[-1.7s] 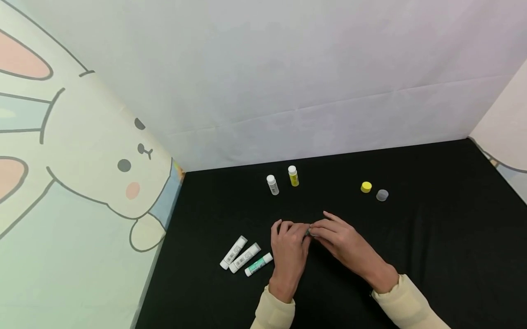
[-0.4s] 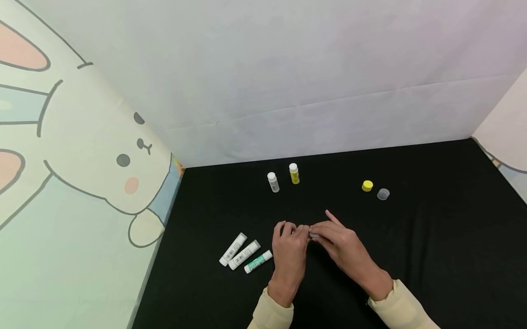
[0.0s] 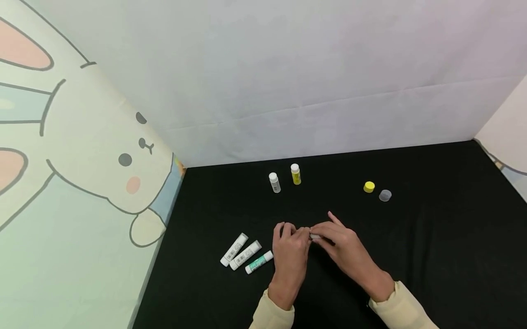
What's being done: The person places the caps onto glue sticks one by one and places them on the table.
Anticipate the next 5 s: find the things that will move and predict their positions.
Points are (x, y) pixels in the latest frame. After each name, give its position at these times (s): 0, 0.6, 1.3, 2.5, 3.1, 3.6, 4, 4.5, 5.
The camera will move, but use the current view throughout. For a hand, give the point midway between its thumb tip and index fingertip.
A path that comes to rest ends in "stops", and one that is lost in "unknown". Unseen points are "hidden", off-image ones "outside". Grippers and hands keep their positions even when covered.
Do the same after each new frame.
green and white glue stick: (310, 235) (306, 238) (301, 247) (292, 257) (288, 261) (283, 262) (280, 264) (276, 264) (274, 264)
left hand: (313, 237) (312, 239) (306, 250) (293, 264) (288, 268) (283, 269) (280, 271) (275, 270) (272, 271)
right hand: (314, 240) (313, 240) (306, 247) (309, 248) (322, 241) (346, 228) (366, 220) (373, 219) (374, 219)

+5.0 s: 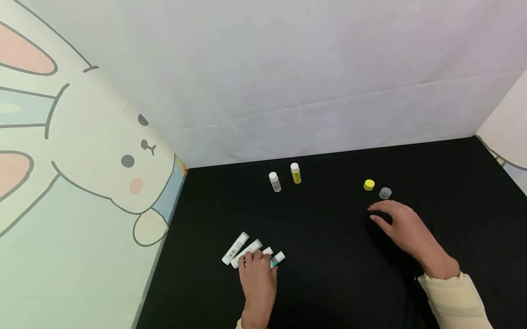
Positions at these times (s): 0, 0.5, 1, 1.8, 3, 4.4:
left hand: (273, 269) (274, 263) (276, 247) (275, 221) (273, 196) unknown
right hand: (374, 217) (383, 211) (389, 206) (393, 200) (390, 198) unknown

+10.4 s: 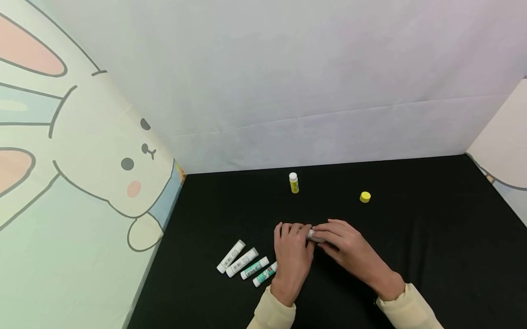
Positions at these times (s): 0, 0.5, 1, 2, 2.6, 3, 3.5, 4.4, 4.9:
white glue stick: (310, 234) (311, 236) (312, 236) (311, 238) (310, 240) (310, 243) (307, 246) (307, 258) (302, 265)
clear plastic cap: (317, 237) (320, 238) (318, 238) (317, 241) (317, 243) (316, 245) (317, 247) (315, 253) (310, 258)
left hand: (314, 235) (316, 237) (317, 238) (314, 241) (315, 243) (314, 245) (314, 247) (311, 262) (303, 271)
right hand: (318, 244) (321, 243) (318, 243) (319, 246) (317, 246) (318, 251) (319, 253) (316, 257) (315, 257)

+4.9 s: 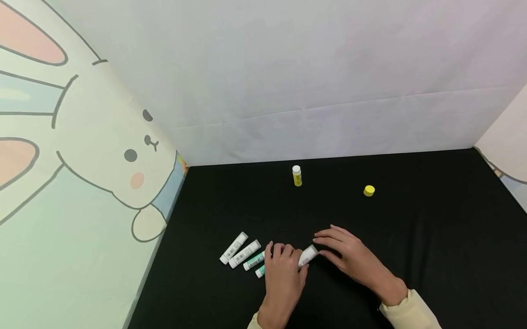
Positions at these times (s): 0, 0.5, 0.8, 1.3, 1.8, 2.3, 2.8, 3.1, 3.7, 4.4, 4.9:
white glue stick: (305, 259) (298, 262) (295, 263) (291, 265) (290, 266) (293, 264) (291, 267) stops
clear plastic cap: (312, 251) (304, 256) (300, 257) (297, 259) (293, 259) (293, 259) hidden hidden hidden hidden hidden
left hand: (306, 264) (296, 268) (292, 270) (289, 273) (286, 275) (288, 271) (302, 248) (307, 234) (306, 219) (305, 205) (304, 197)
right hand: (318, 250) (326, 246) (331, 245) (335, 246) (337, 246) (341, 246) (347, 234) (354, 227) (364, 222) (364, 214) (364, 209)

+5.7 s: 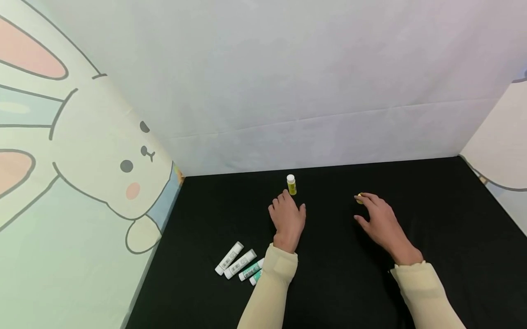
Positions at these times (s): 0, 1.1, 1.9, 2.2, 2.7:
left hand: (295, 198) (290, 187) (294, 187) (294, 186) unknown

